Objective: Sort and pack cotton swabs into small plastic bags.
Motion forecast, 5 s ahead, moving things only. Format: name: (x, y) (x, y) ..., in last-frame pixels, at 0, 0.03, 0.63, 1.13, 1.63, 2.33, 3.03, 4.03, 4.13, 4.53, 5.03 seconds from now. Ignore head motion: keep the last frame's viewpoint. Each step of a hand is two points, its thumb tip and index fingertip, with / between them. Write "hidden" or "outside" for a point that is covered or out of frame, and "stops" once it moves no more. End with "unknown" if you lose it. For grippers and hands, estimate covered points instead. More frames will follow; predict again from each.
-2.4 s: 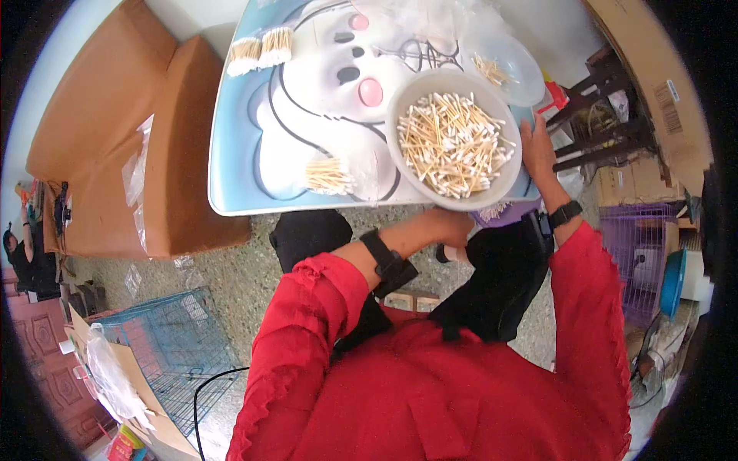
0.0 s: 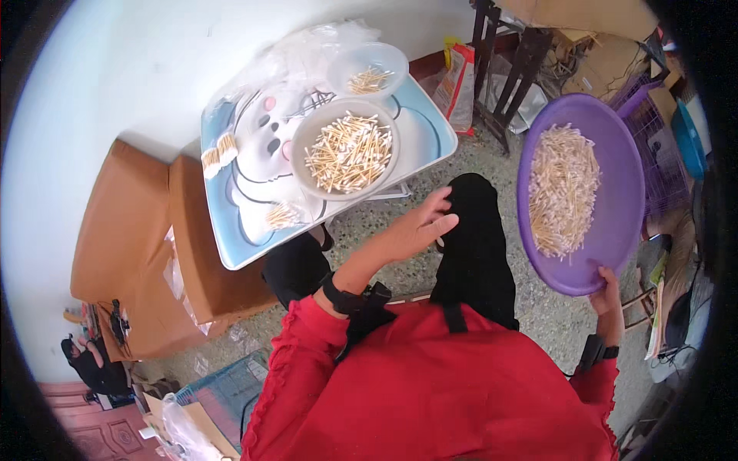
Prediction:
purple plastic basin: (581, 194) (578, 194) (506, 217) (499, 226) (496, 228) (497, 229) (498, 231) (491, 239) (491, 238) (488, 239) (484, 241)
large handful of cotton swabs: hidden hidden hidden hidden hidden hidden hidden (489, 189) (497, 180) (533, 170) (539, 167)
left hand: (451, 229)/(444, 206) (454, 227)/(447, 200) (447, 245)/(428, 198) stops
right hand: (600, 262)/(593, 255) (599, 263)/(591, 256) (582, 277)/(569, 283) (477, 279)/(457, 244) (492, 289)/(471, 253) (501, 238)/(490, 213) (487, 243)/(470, 185) (502, 212)/(495, 173) (509, 206)/(506, 166) (534, 189)/(526, 157) (540, 186)/(536, 148)

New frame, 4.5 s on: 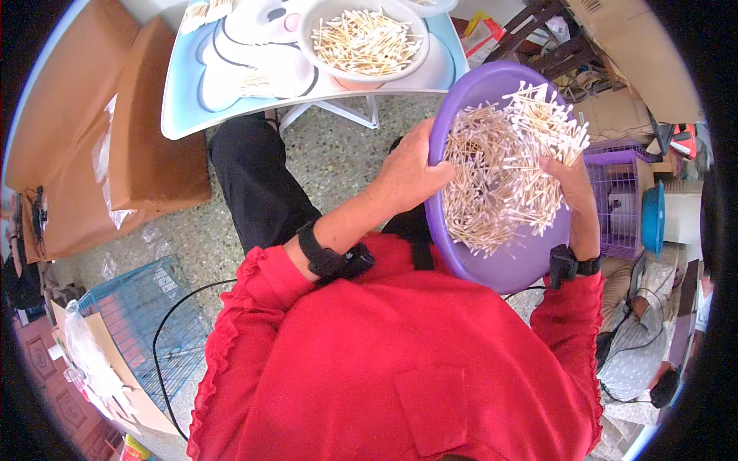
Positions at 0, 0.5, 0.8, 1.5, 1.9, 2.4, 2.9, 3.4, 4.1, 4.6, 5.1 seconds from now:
purple plastic basin: (503, 177) (500, 176) (495, 170) (491, 165) (492, 164) (481, 166) (465, 166) (472, 166) (476, 166) (487, 161) (494, 168)
large handful of cotton swabs: (542, 144) (547, 144) (536, 148) (540, 116) (556, 82) outside (385, 5) (371, 26) hidden hidden hidden
left hand: (448, 165)/(443, 122) (452, 166)/(441, 117) (442, 159)/(433, 114) (430, 154)/(421, 109) (425, 156)/(417, 110) (427, 152)/(421, 105) (426, 148)/(422, 104) (430, 150)/(424, 103) (427, 148)/(424, 106) (429, 162)/(423, 117) (429, 164)/(420, 127)
right hand: (539, 159)/(538, 131) (546, 159)/(548, 129) (537, 159)/(534, 131) (545, 132)/(536, 98) (573, 90)/(543, 76) outside (374, 6)/outside (372, 32)/outside (347, 61)/(334, 10) (551, 86)/(563, 37) (566, 223)/(564, 209)

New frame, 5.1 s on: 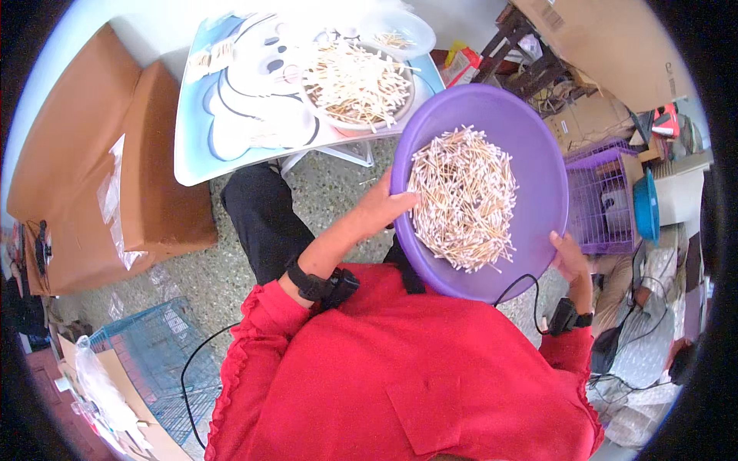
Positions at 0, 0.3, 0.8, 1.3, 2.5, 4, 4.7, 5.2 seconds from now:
purple plastic basin: (480, 194) (490, 197) (508, 189) (454, 169) (422, 171) stops
left hand: (420, 198)/(410, 166) (433, 200)/(421, 160) (339, 206)/(342, 195) (276, 24)/(270, 32) (331, 51)/(326, 37) (278, 236)/(278, 224) (282, 217)/(285, 206) (308, 203)/(306, 195)
right hand: (553, 232)/(551, 220) (533, 256)/(519, 243) (518, 239)/(520, 239) (457, 203)/(457, 202) (484, 139)/(480, 132) (322, 220)/(320, 221) (346, 225)/(343, 226) (373, 168)/(372, 162)

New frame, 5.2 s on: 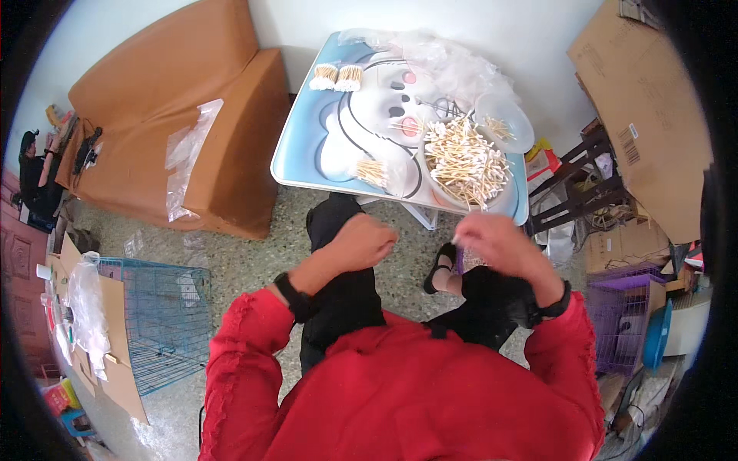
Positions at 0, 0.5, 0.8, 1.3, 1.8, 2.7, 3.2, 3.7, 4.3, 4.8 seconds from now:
grey bowl of cotton swabs: (467, 165) (467, 165) (467, 165) (467, 165) (467, 165) (467, 165) (467, 165) (470, 160) (470, 155) (510, 178)
left hand: (389, 246)/(389, 239) (488, 277)/(488, 276) (461, 306)/(459, 304) (465, 300)/(468, 298) (499, 265)/(497, 267) (505, 252)/(501, 255) (511, 242)/(516, 245) (489, 201)/(490, 207) (471, 170)/(465, 171) (503, 204)/(494, 214)
right hand: (465, 242)/(465, 237) (496, 122)/(493, 112) (434, 111)/(437, 105) (423, 141)/(431, 129) (419, 125)/(420, 122) (428, 125)/(422, 116) (431, 139)/(452, 129) (454, 97)/(462, 107) (476, 109)/(475, 107) (513, 118)/(514, 120)

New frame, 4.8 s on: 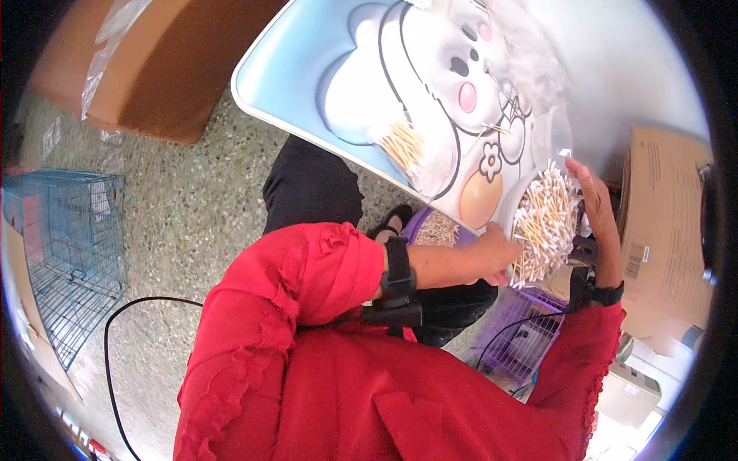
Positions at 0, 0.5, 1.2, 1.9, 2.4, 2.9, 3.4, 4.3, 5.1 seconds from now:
grey bowl of cotton swabs: (541, 225) (529, 229) (525, 226) (526, 227) (529, 201) (529, 182) stops
left hand: (520, 247)/(496, 237) (516, 251)/(494, 250) (518, 245)/(488, 234) (519, 243)/(496, 236) (518, 223)/(511, 228) (514, 210)/(508, 215) (496, 196)/(483, 195) (457, 319)/(445, 307) outside
right hand: (579, 169)/(570, 161) (511, 137)/(510, 123) (495, 143)/(493, 134) (498, 142)/(498, 137) (579, 191)/(586, 186) (563, 255)/(570, 246) (458, 333)/(459, 329) (465, 276)/(486, 259) (411, 331)/(419, 320)

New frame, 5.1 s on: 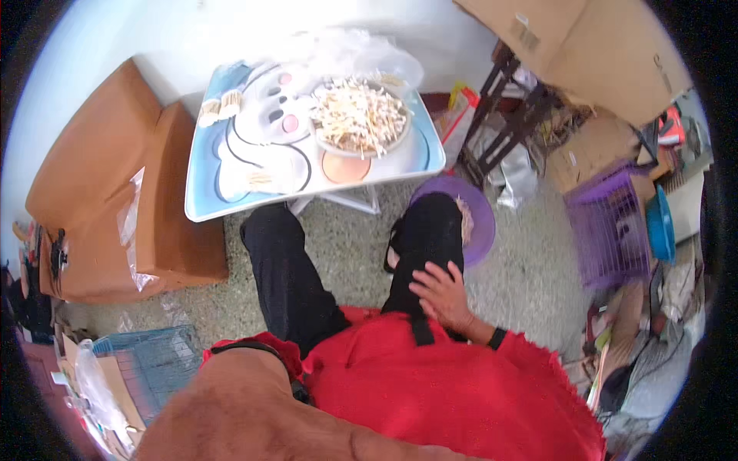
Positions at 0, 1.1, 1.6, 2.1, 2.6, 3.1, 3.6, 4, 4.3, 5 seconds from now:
single cotton swab: hidden hidden hidden hidden hidden hidden hidden (361, 160) (365, 163) (370, 141)
left hand: outside (99, 342)/(106, 351) unknown
right hand: (424, 298)/(416, 282) (418, 297)/(411, 282) (407, 301)/(399, 286) (436, 258)/(428, 247) (417, 144)/(419, 140) (398, 106)/(396, 105) (397, 112)/(397, 110) (396, 113)/(397, 111) (396, 109)/(398, 107) (377, 118)/(373, 114)

